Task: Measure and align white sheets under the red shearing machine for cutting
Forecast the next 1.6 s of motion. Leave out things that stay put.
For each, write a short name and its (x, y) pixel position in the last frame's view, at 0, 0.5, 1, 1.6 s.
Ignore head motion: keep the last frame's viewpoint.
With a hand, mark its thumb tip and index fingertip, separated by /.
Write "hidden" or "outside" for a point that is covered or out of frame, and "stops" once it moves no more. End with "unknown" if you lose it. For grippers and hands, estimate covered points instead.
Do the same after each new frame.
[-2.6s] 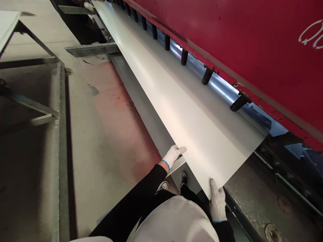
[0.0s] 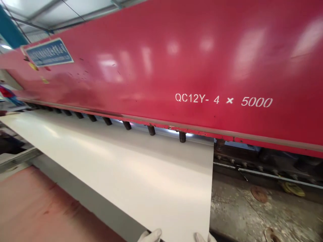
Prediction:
long white sheet: hidden (151, 176) (152, 172) (142, 169)

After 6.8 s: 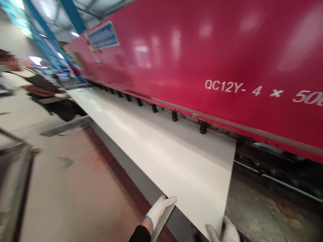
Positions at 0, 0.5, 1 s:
long white sheet: (156, 151) (170, 152) (160, 150)
left hand: (176, 197)/(174, 195) (178, 202)/(175, 201) (170, 200)/(170, 198)

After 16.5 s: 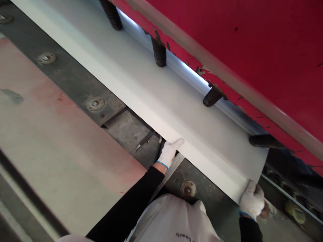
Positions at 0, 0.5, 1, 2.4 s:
long white sheet: (154, 94) (149, 93) (148, 89) (156, 100)
steel ruler: (167, 176) (164, 180) (164, 180) (174, 165)
right hand: (252, 181)/(255, 185) (214, 164)/(213, 154) (185, 160)/(186, 144) (188, 156)/(186, 146)

